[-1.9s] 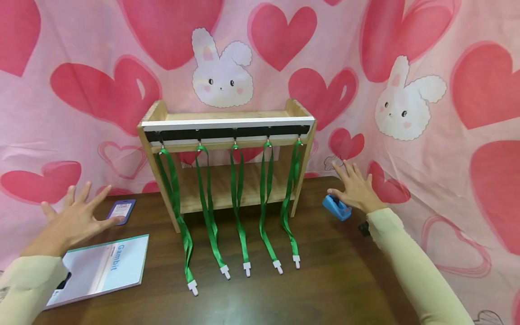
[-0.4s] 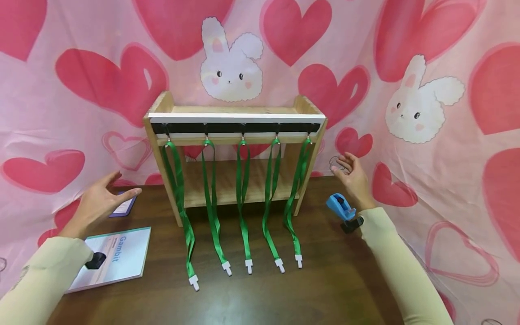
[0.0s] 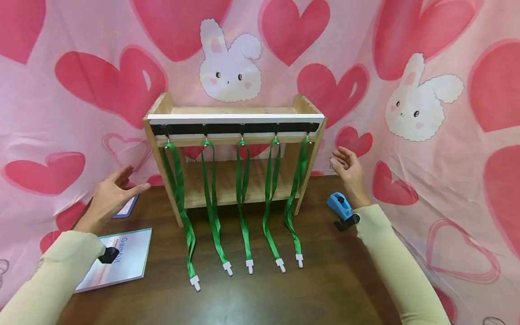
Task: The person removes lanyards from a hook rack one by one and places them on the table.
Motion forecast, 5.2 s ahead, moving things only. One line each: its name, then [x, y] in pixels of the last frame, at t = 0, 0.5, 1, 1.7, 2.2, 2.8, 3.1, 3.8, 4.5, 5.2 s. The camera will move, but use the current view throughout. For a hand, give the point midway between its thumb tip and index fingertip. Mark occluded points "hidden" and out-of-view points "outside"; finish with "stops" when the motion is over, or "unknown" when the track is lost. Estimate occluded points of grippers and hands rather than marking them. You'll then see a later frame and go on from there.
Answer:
left hand: [135, 175] [148, 171] [161, 170] [165, 171] stops
right hand: [336, 153] [326, 149] [320, 143] [310, 141] [309, 141] [306, 139] [308, 138] [309, 140] [309, 144] [311, 143]

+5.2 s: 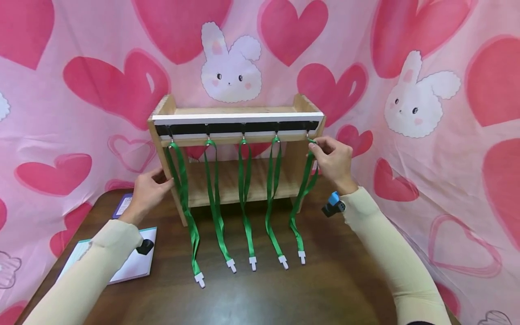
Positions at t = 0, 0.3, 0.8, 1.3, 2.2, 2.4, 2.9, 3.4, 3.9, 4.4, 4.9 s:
green lanyard with white clip: [300, 199] [302, 198] [315, 201] [321, 212] [301, 231] stops
right hand: [311, 141] [320, 140] [336, 148] [327, 170] [305, 221] [304, 223] [304, 219] [308, 217] [309, 214] [310, 211] [323, 186]

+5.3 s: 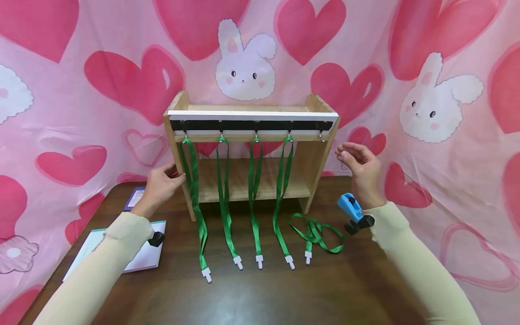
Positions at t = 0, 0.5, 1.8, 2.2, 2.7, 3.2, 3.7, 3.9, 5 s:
right hand: [344, 147] [343, 122] [294, 136] [293, 137] [290, 140] [284, 142] [283, 142] [285, 142] [288, 143]

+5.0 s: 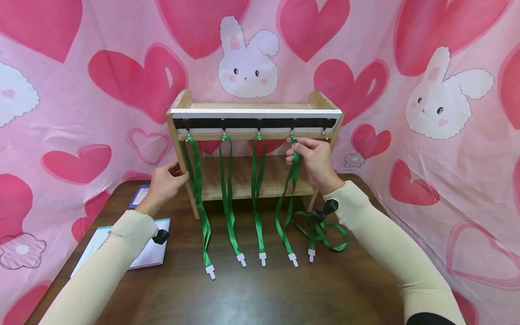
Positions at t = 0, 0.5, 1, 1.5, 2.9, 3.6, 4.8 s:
green lanyard with white clip: [285, 200] [286, 199] [286, 200] [287, 200] [292, 217] [289, 228] [286, 234]
right hand: [290, 141] [291, 142] [291, 142] [296, 142] [288, 185] [282, 203] [286, 211]

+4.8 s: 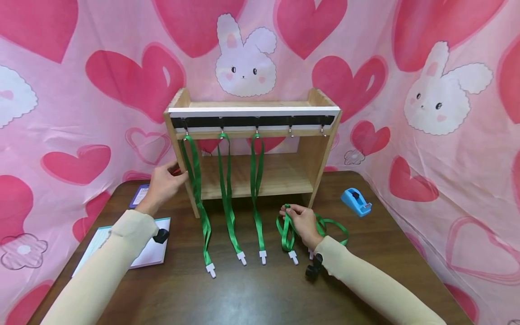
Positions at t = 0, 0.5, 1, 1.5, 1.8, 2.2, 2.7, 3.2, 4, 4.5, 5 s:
right hand: [285, 209] [286, 210] [285, 211] [287, 210] [288, 209] [289, 208] [293, 201] [299, 184] [305, 141] [287, 119] [267, 125]

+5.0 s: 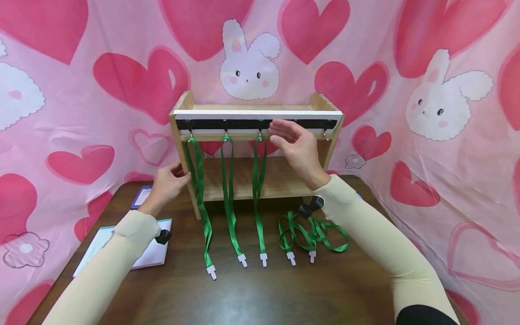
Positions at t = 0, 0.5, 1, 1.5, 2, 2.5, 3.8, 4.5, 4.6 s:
green lanyard with white clip: [256, 200] [256, 200] [256, 200] [255, 200] [255, 201] [257, 200] [262, 209] [260, 221] [260, 221]
right hand: [271, 128] [265, 137] [260, 143] [254, 144] [250, 144] [253, 142] [262, 171] [262, 185] [262, 185]

